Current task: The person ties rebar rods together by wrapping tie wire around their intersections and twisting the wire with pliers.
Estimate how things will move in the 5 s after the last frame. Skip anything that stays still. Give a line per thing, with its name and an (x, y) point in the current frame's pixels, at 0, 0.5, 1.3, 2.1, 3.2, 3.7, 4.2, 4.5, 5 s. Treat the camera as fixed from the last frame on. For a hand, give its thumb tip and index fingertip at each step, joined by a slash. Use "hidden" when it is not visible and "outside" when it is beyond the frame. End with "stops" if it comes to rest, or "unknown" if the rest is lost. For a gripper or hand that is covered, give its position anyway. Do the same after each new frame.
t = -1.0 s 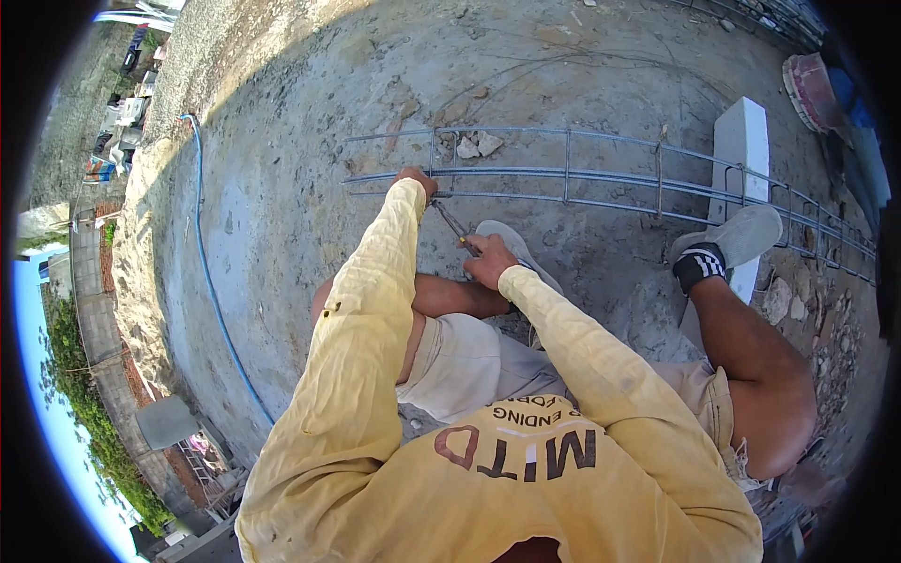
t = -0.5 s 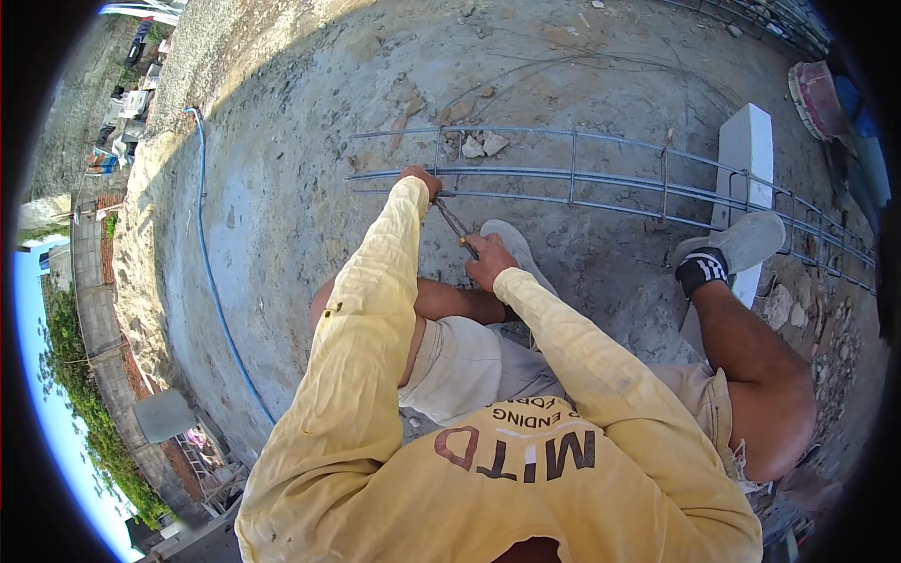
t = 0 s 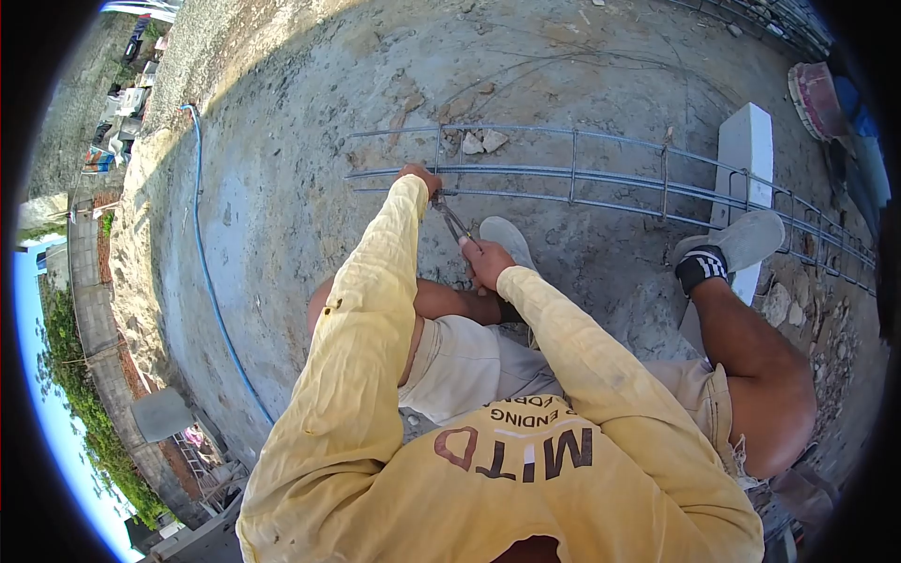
right hand: (462, 245)/(468, 255) (450, 251)/(453, 266) (468, 241)/(472, 263) (466, 247)/(471, 260) (467, 261)/(488, 248) (469, 247)/(481, 254) (451, 257)/(462, 271) (468, 255)/(489, 250) (471, 240)/(466, 264)

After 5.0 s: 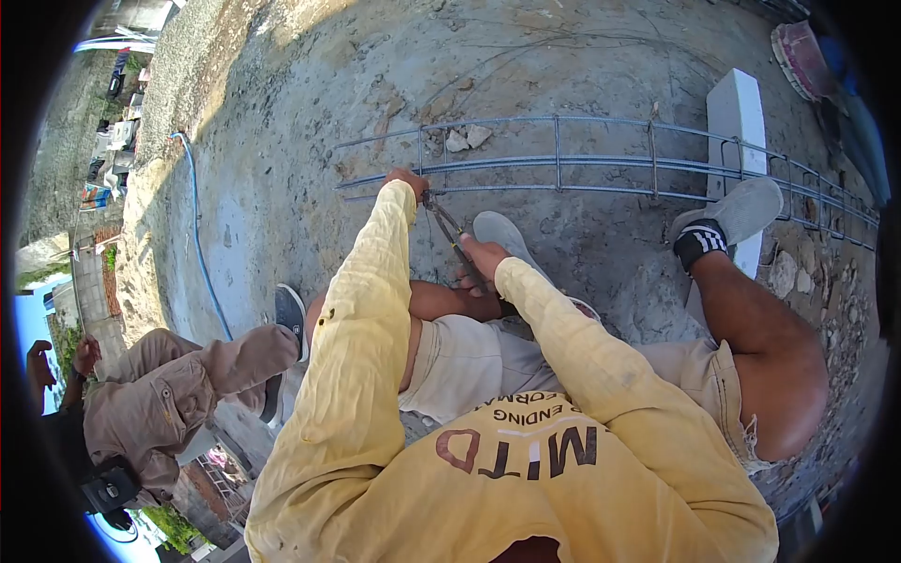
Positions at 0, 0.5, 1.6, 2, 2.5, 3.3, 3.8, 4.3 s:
left hand: (422, 182)/(416, 192) (421, 188)/(411, 195) (422, 184)/(411, 195) (422, 184)/(415, 192) (422, 184)/(415, 192) (426, 182)/(419, 187) (402, 184)/(413, 198) (415, 205)/(420, 216)
right hand: (461, 238)/(460, 262) (445, 257)/(454, 270) (451, 253)/(470, 252) (449, 252)/(474, 246) (471, 235)/(448, 261) (455, 247)/(479, 252) (467, 233)/(460, 256) (455, 252)/(447, 260)

